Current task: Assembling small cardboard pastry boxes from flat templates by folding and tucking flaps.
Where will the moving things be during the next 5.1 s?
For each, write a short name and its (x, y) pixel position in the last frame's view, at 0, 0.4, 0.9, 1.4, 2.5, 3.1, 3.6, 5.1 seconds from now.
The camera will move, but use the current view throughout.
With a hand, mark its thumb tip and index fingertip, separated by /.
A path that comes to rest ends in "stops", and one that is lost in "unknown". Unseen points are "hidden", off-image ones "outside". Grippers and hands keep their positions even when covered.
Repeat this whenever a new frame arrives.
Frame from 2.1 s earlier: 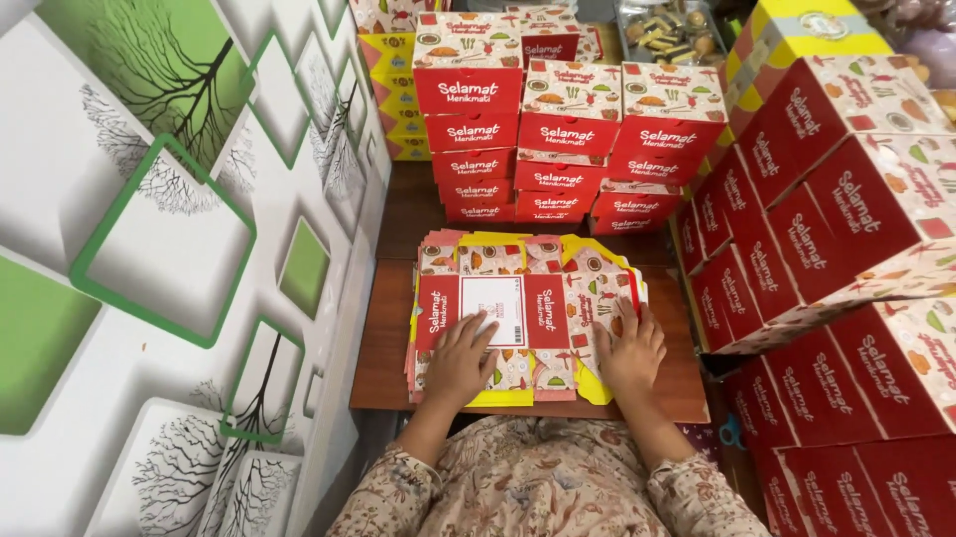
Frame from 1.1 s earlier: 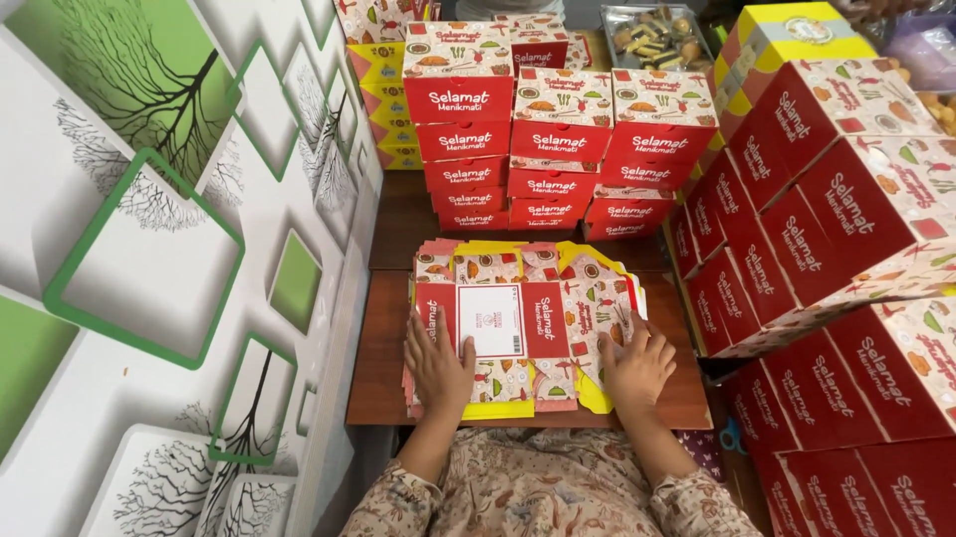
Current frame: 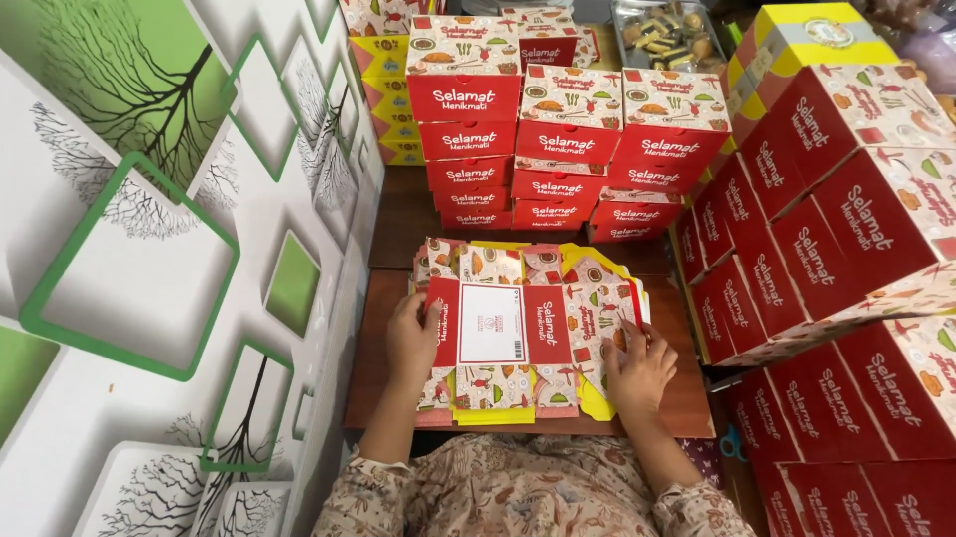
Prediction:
red patterned cardboard pastry box: (529, 325) (529, 334) (554, 314) (558, 314) (556, 322) (573, 320) (569, 316) (555, 299)
left hand: (441, 305)/(433, 298) (436, 320)/(439, 316) (439, 333)/(421, 320) (534, 349)/(517, 299) (525, 330)/(498, 297) (515, 339)/(523, 305) (488, 359)/(528, 344) (522, 349)/(515, 344)
right hand: (609, 343)/(628, 326) (603, 344)/(648, 316) (693, 303)/(714, 286) (536, 350)/(538, 321) (527, 374)/(544, 324) (657, 349)/(640, 312) (615, 376)/(599, 343) (592, 339)/(603, 336)

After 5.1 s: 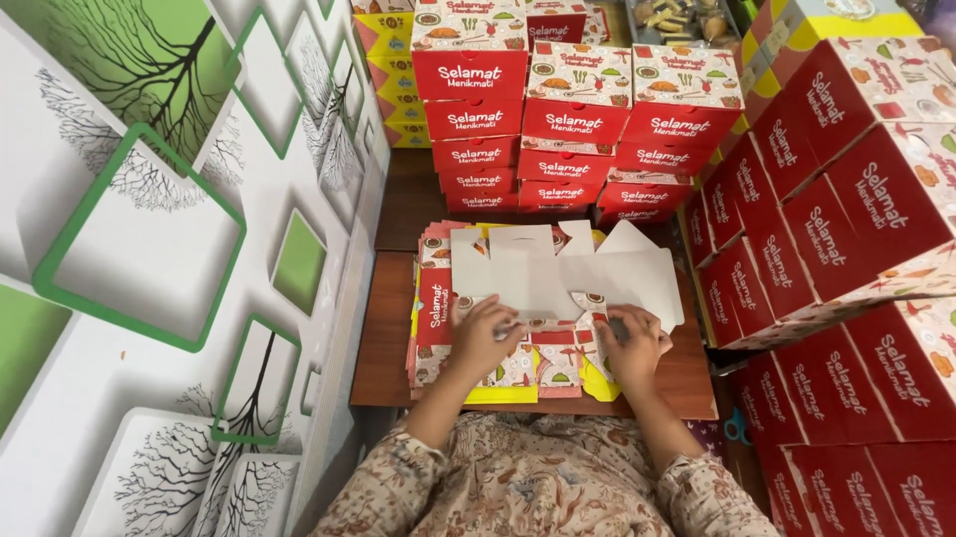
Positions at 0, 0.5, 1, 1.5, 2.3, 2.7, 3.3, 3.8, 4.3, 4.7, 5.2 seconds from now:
red patterned cardboard pastry box: (560, 280) (556, 276) (541, 273) (539, 276) (546, 276) (554, 276) (517, 307) (511, 310) (506, 301) (504, 290) (503, 288)
left hand: (527, 330)/(519, 325) (531, 323)/(517, 314) (521, 321)/(516, 306) (473, 328)/(469, 316) (505, 325)/(515, 322) (528, 328)/(546, 311) (443, 276)/(447, 257) (506, 291)/(522, 254) (534, 375)/(542, 347) (511, 328)/(522, 318) (512, 324)/(523, 318)
right hand: (597, 321)/(609, 318) (592, 322)/(596, 324) (555, 317)/(551, 317) (549, 317)/(554, 314) (549, 315)/(556, 320) (547, 320)/(552, 323) (605, 312)/(615, 291) (554, 356)/(542, 339) (605, 338)/(590, 330) (602, 331)/(601, 328) (582, 326)/(582, 326)

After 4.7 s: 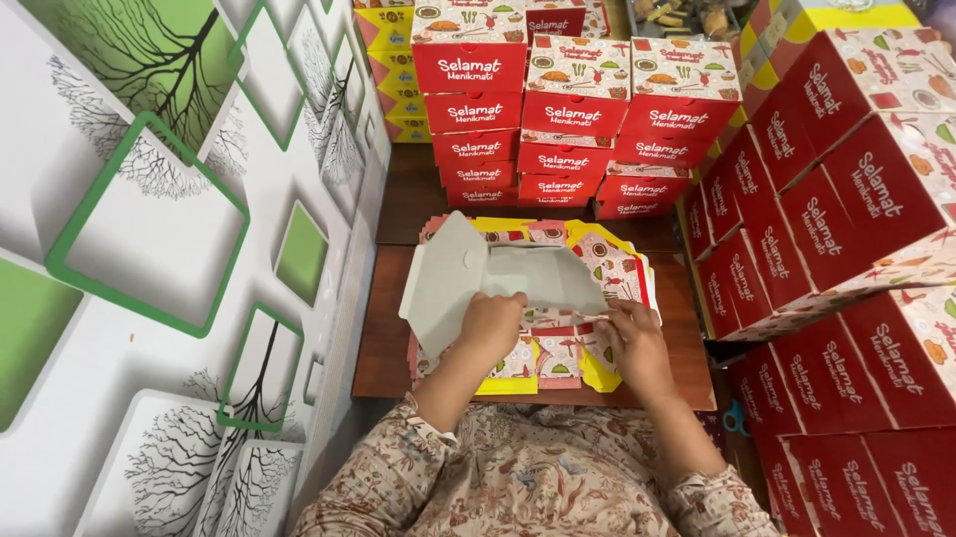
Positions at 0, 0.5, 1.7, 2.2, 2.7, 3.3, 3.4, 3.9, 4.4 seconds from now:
red patterned cardboard pastry box: (505, 283) (503, 281) (500, 280) (501, 275) (518, 276) (547, 293) (546, 294) (559, 279) (562, 300)
left hand: (511, 320)/(523, 311) (513, 316)/(524, 311) (486, 329)/(497, 322) (517, 316)/(514, 316) (520, 332)/(544, 306) (509, 328)/(519, 329) (498, 316)/(504, 304) (494, 239)/(477, 214) (509, 336)/(522, 285)
right hand: (602, 324)/(601, 321) (582, 318)/(582, 318) (565, 312)/(557, 301) (558, 316)/(551, 301) (545, 337)/(545, 315) (598, 305)/(595, 281) (599, 304)/(599, 283) (624, 234)/(661, 203) (605, 328)/(598, 289)

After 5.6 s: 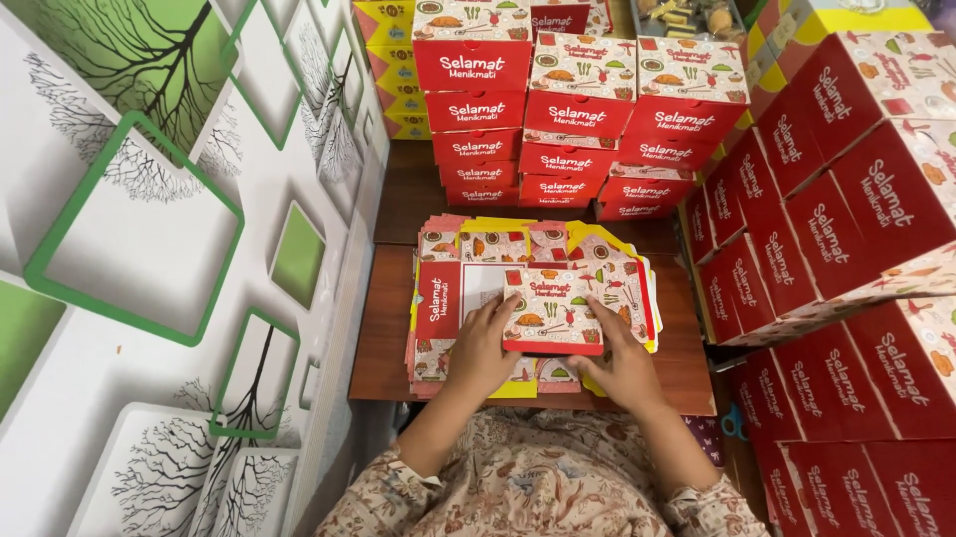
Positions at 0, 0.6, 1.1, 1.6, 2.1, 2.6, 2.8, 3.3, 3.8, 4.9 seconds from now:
red patterned cardboard pastry box: (553, 310) (550, 304) (550, 306) (561, 274) (642, 52) (593, 34) stops
red patterned cardboard pastry box: (481, 292) (481, 292) (481, 292) (481, 292) (481, 292) (481, 292) (481, 292) (481, 292) (519, 294) hidden
left hand: (516, 349)/(519, 294) (516, 349)/(524, 330) (508, 348)/(521, 333) (492, 322)/(486, 299) (491, 321)/(485, 293) (491, 321)/(484, 293) (488, 320)/(457, 287) (485, 316)/(451, 287) (484, 315)/(452, 288) (498, 323)/(441, 255)
right hand: (566, 360)/(584, 297) (587, 345)/(588, 329) (587, 347)/(587, 334) (599, 314)/(594, 309) (691, 106)/(688, 113) (645, 107)/(661, 71) (592, 259)/(608, 241) (607, 311)/(638, 289) (623, 314)/(646, 290) (673, 292)/(663, 292)

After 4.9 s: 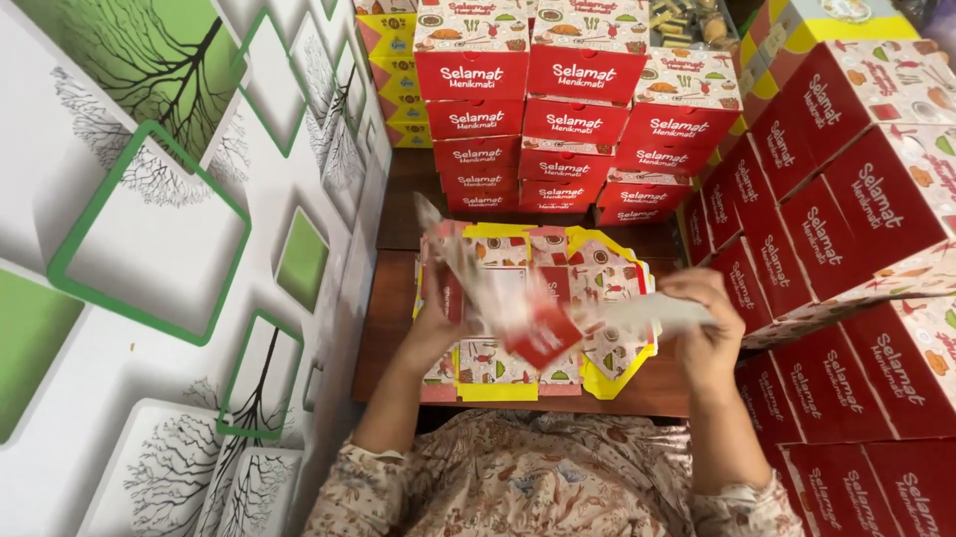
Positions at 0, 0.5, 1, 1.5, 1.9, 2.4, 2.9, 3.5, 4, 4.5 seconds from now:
red patterned cardboard pastry box: hidden hidden (594, 290) (594, 299) (606, 300) (537, 297) (530, 292) (555, 295) (564, 294) (559, 286)
left hand: (501, 324)/(444, 258) (526, 318)/(502, 282) (538, 317)/(508, 295) (560, 329)/(516, 296) (549, 328)/(535, 289) (551, 358)/(536, 320) (541, 355)/(527, 318) (535, 339)/(520, 298) stops
right hand: (673, 293)/(663, 292) (659, 247)/(670, 261) (578, 290)/(604, 245) (600, 308)/(636, 281) (572, 311)/(588, 290) (541, 351)/(565, 290) (548, 349)/(540, 321) (608, 331)/(606, 312) (574, 347)/(600, 319) (548, 317)/(569, 281)

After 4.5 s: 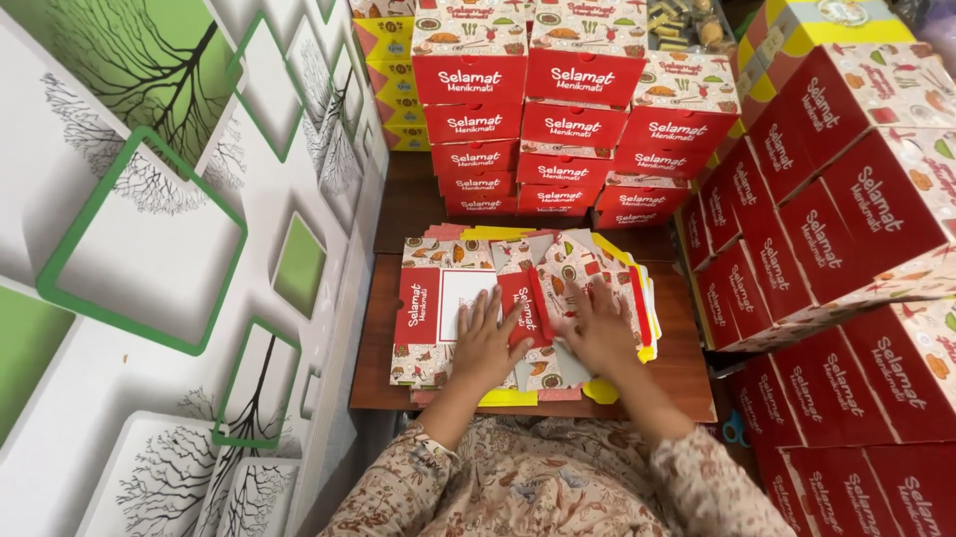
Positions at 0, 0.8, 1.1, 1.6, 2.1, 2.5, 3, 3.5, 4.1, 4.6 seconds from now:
red patterned cardboard pastry box: (559, 303) (554, 301) (583, 303) (578, 304) (557, 297) (556, 298) (558, 283) stops
left hand: (532, 337)/(523, 304) (530, 336)/(523, 301) (519, 358)/(553, 331) (509, 368)/(510, 342) (473, 332)/(471, 306) (493, 375)/(500, 330) (507, 321)/(497, 327) (512, 325)/(496, 334) (489, 322)/(490, 308) (511, 324)/(516, 317)
right hand: (546, 323)/(567, 286) (578, 332)/(580, 301) (681, 323)/(667, 288) (635, 368)/(615, 346) (605, 331)/(609, 330) (599, 325)/(609, 330) (602, 330)/(604, 327) (577, 325)/(575, 322) (570, 315)/(562, 313) (568, 321)/(557, 317)

